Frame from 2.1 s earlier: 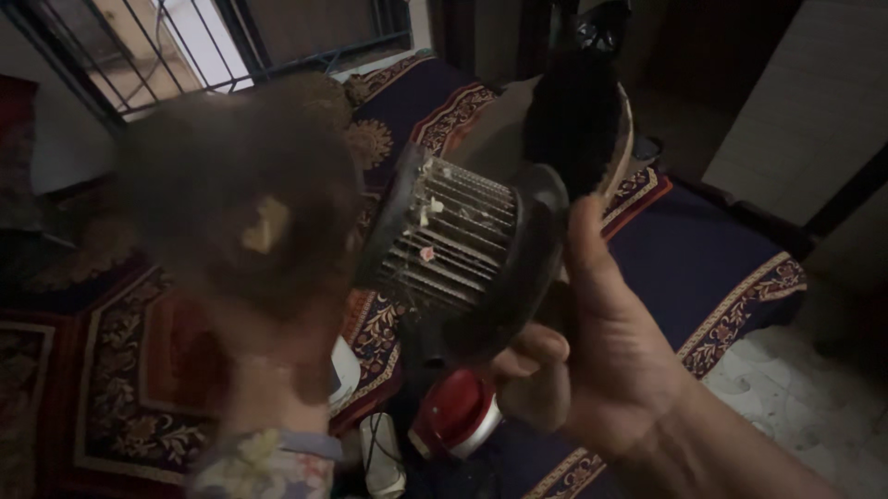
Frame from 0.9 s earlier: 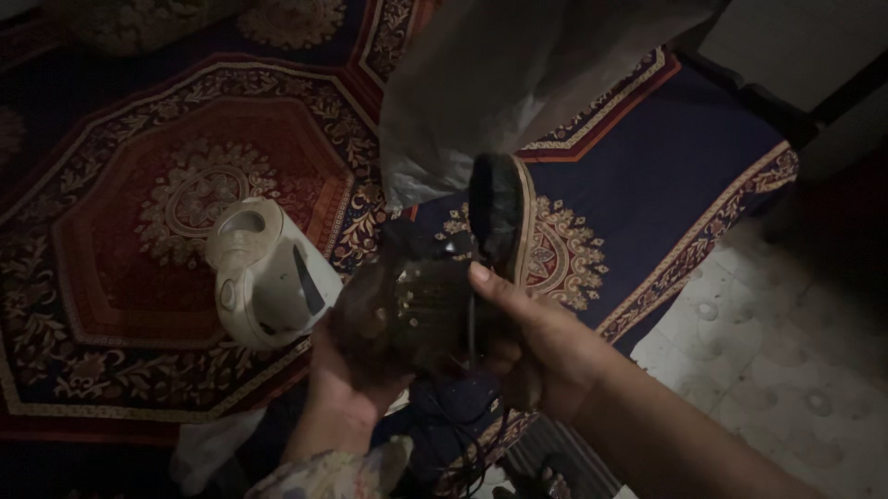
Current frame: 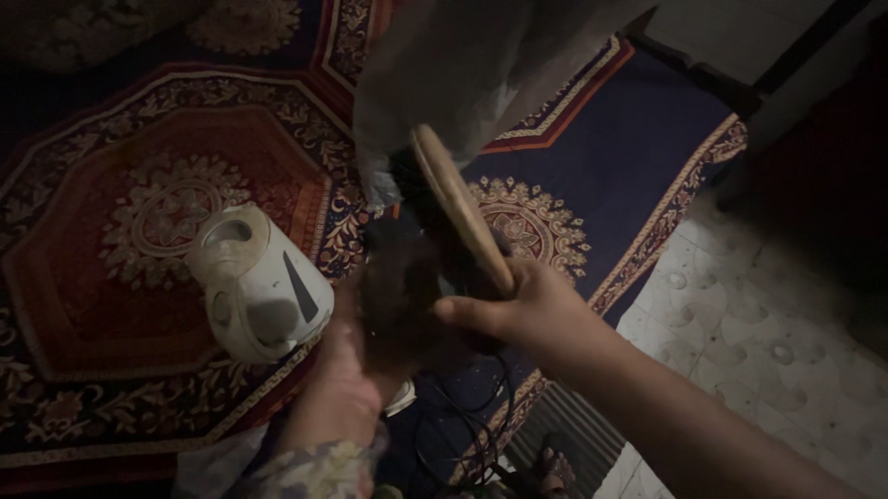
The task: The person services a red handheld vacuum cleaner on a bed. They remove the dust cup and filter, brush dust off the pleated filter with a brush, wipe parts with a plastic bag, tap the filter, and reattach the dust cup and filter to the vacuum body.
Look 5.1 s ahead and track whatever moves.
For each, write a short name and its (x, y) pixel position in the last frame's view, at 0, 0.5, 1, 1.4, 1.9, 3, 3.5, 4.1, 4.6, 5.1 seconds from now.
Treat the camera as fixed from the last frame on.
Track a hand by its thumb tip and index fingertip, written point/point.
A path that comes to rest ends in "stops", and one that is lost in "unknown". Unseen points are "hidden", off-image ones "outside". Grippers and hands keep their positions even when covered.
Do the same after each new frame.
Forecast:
black pleated vacuum filter: (423, 298) (453, 294) (456, 309) (517, 278) (535, 326) (376, 370) (362, 393) (390, 338) (383, 323) (370, 318)
translucent dark dust cup: (391, 302) (420, 300) (426, 318) (440, 299) (466, 323) (305, 396) (301, 411) hidden hidden hidden
wooden brush with black bristles: (458, 215) (500, 221) (493, 240) (618, 176) (610, 245) (435, 330) (409, 348) (395, 262) (535, 238) (546, 248)
red handheld vacuum body: (465, 309) (465, 309) (465, 309) (465, 309) (465, 309) (465, 309) (465, 309) (465, 309) (465, 309) (475, 286)
left hand: (352, 264)/(406, 261) (374, 262)/(447, 249) (372, 289)/(437, 278) (386, 280)/(444, 253) (416, 315)/(477, 285) (259, 380)/(313, 356) (246, 410)/(255, 431) (336, 325)/(367, 302) (332, 325)/(358, 303) (320, 325)/(347, 301)
right hand: (446, 304)/(464, 288) (470, 308)/(484, 303) (494, 314)/(505, 314) (561, 273)/(539, 287) (578, 309)/(552, 312) (416, 357)/(426, 379) (395, 381)/(406, 388) (444, 294)/(452, 305) (551, 255)/(577, 234) (519, 316)/(509, 313)

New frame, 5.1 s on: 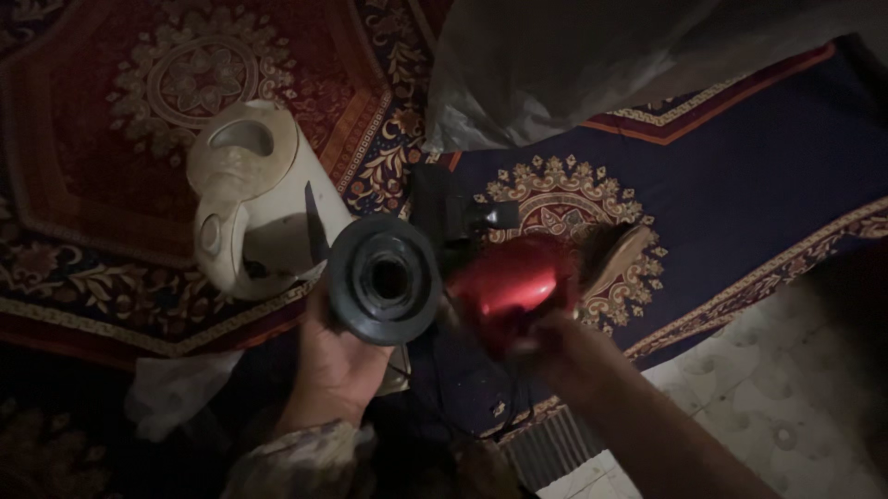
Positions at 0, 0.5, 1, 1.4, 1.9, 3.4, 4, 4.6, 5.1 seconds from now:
black pleated vacuum filter: (384, 280) (409, 323) (439, 368) (444, 420) (413, 364) (424, 323) stops
red handheld vacuum body: (513, 288) (573, 220) stops
small clear plastic bag: (178, 392) (178, 392) (178, 392) (178, 392) (178, 392) (260, 358) (385, 302) (446, 324) (468, 327)
black power cord: (479, 402) (479, 402) (510, 388) (495, 381) (475, 373) (393, 497) stops
left hand: (327, 269)/(365, 250) (357, 298)/(391, 278) (397, 310)/(433, 296) (419, 360)/(449, 370) (392, 314)/(403, 307) (256, 325)/(260, 299) (382, 283)/(358, 279) (369, 265)/(372, 270) (407, 319)/(415, 305)
right hand: (542, 320)/(531, 311) (578, 271)/(554, 276) (508, 399)/(517, 400) (423, 410)/(423, 404) (493, 403)/(512, 378) (482, 382)/(466, 357) (471, 342)/(462, 316) (519, 340)/(517, 329) (558, 311)/(571, 285)

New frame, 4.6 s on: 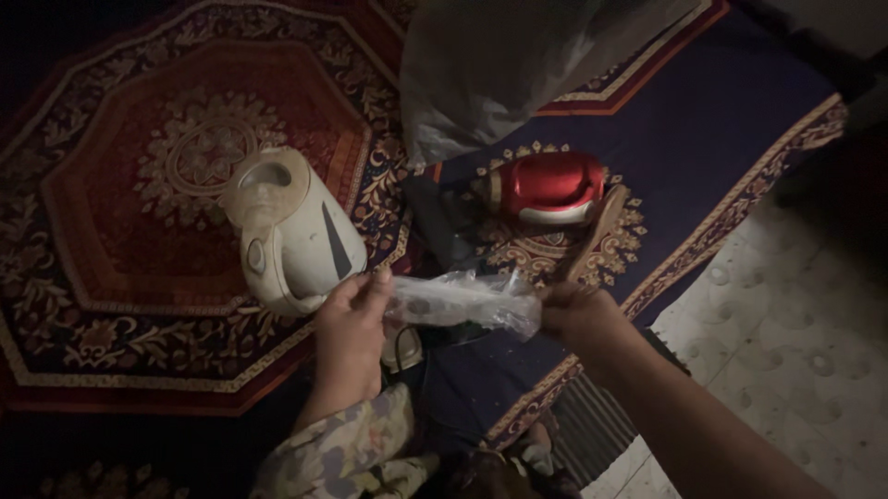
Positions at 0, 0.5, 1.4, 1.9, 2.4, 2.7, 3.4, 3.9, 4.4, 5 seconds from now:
wooden brush with black bristles: (597, 233) (597, 233) (597, 233) (597, 233) (597, 233) (571, 261) (516, 323) (479, 365) (494, 397) (464, 390)
small clear plastic bag: (465, 302) (484, 290) (504, 325) (568, 395) (551, 402) (564, 423) (556, 435) (528, 425) (540, 468) (564, 485)
left hand: (386, 270)/(389, 278) (430, 314)/(434, 299) (484, 384)/(481, 308) (531, 430)/(533, 407) (517, 433)/(504, 396) (524, 454)/(515, 417) (514, 446)/(506, 416) (475, 422)/(466, 390) (482, 436)/(487, 430) (509, 442)/(519, 436)
right hand: (535, 313)/(531, 304) (557, 263)/(563, 240) (500, 382)/(488, 350) (580, 461)/(552, 412) (546, 282)/(524, 293) (496, 280)/(477, 291) (601, 231)/(601, 228) (506, 379)/(507, 377) (542, 395)/(525, 360) (500, 393)/(487, 366)

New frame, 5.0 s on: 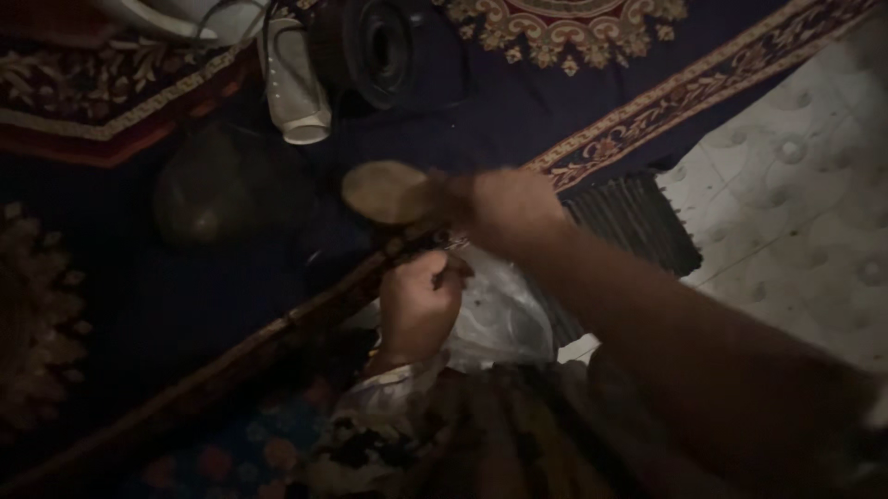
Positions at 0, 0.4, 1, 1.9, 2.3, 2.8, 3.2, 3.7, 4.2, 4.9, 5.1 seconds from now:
black pleated vacuum filter: (364, 50) (364, 50) (364, 50) outside outside outside outside outside outside (543, 163) (579, 101)
wooden brush with black bristles: (400, 194) (401, 187) (577, 77) (547, 149) (547, 149) (547, 149) (589, 88) (628, 22) (630, 71) (697, 98) (547, 197)
small clear plastic bag: (497, 316) (464, 291) (411, 167) (460, 181) (433, 129) (375, 109) stops
left hand: (450, 267)/(465, 264) (425, 247)/(436, 227) (381, 208)/(374, 158) (429, 206)/(414, 162) (437, 168)/(421, 143) outside outside outside (435, 40)/outside (429, 141)/(473, 140) (461, 132)/(504, 121)
right hand: (459, 220)/(451, 190) (465, 210)/(461, 175) (585, 146)/(604, 131) (487, 31)/outside outside outside (544, 105)/(596, 48) (671, 99)/(654, 77) (681, 234)/(724, 105) (751, 273)/(790, 168) (738, 255)/(746, 177)

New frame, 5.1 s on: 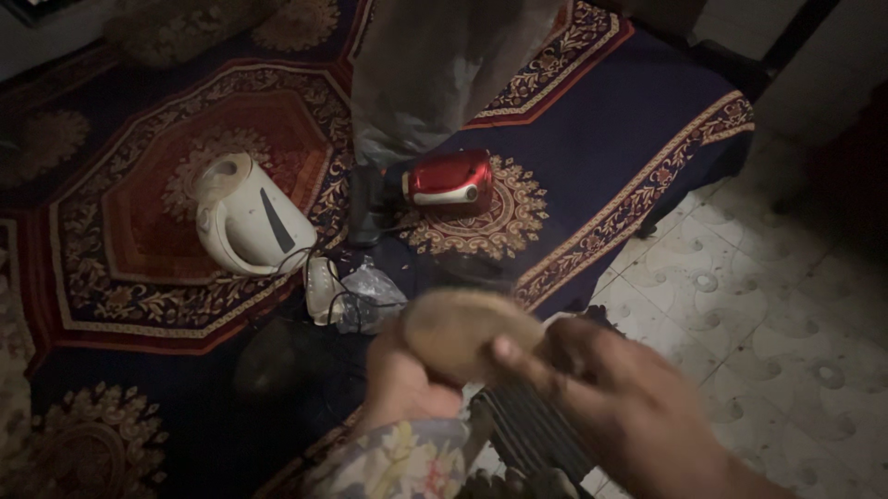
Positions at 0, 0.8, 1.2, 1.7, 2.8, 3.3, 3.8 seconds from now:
black pleated vacuum filter: (465, 284) (465, 301) (464, 318) (467, 278) (506, 304) (479, 308) (485, 309)
wooden brush with black bristles: (475, 337) (511, 356) (566, 217) (540, 269) (614, 231) (579, 240) (588, 246)
left hand: (416, 306)/(442, 296) (437, 322)/(474, 309) (388, 296)/(423, 295) (465, 285)/(443, 223) (513, 313)/(446, 253) (518, 366)/(409, 268) (517, 372)/(433, 252)
right hand: (567, 353)/(557, 310) (583, 374)/(533, 327) (613, 313)/(604, 266) (624, 339)/(614, 264) (577, 303)/(582, 296) (627, 317)/(620, 260) (632, 305)/(621, 259)

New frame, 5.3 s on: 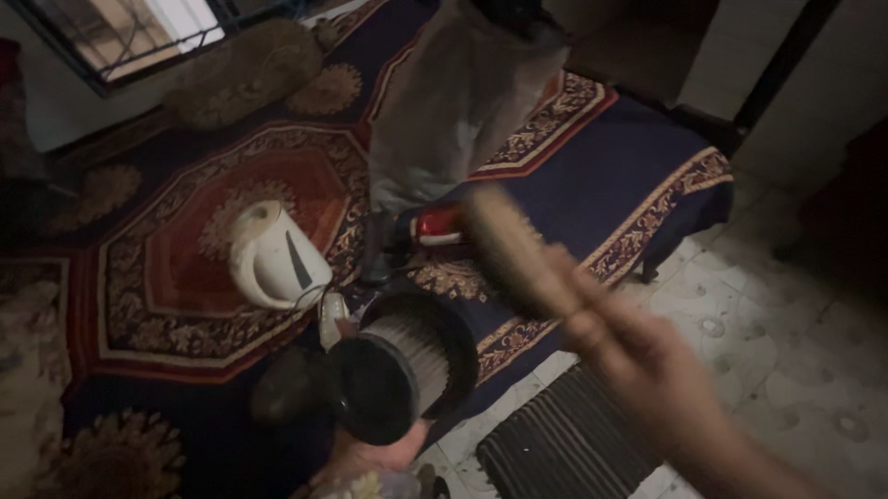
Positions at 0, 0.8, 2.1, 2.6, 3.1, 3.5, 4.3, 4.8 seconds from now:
black pleated vacuum filter: (400, 367) (432, 359) (401, 352) (438, 341) (482, 355) (473, 357) (527, 373) (443, 412)
wooden brush with black bristles: (520, 261) (557, 254) (464, 348) (572, 273) (544, 306) (523, 311) (570, 303) (523, 358)
left hand: (348, 315)/(404, 299) (351, 331)/(397, 320) (380, 356)/(392, 327) (445, 359)/(419, 309) (509, 377)/(452, 308) (507, 362)/(477, 320) (530, 402)/(446, 319) (455, 424)/(394, 389)
right hand: (591, 323)/(564, 303) (606, 317)/(601, 312) (523, 397)/(511, 322) (545, 324)/(560, 315) (538, 337)/(547, 373) (558, 378)/(562, 329) (576, 351)/(557, 363) (560, 424)/(571, 375)

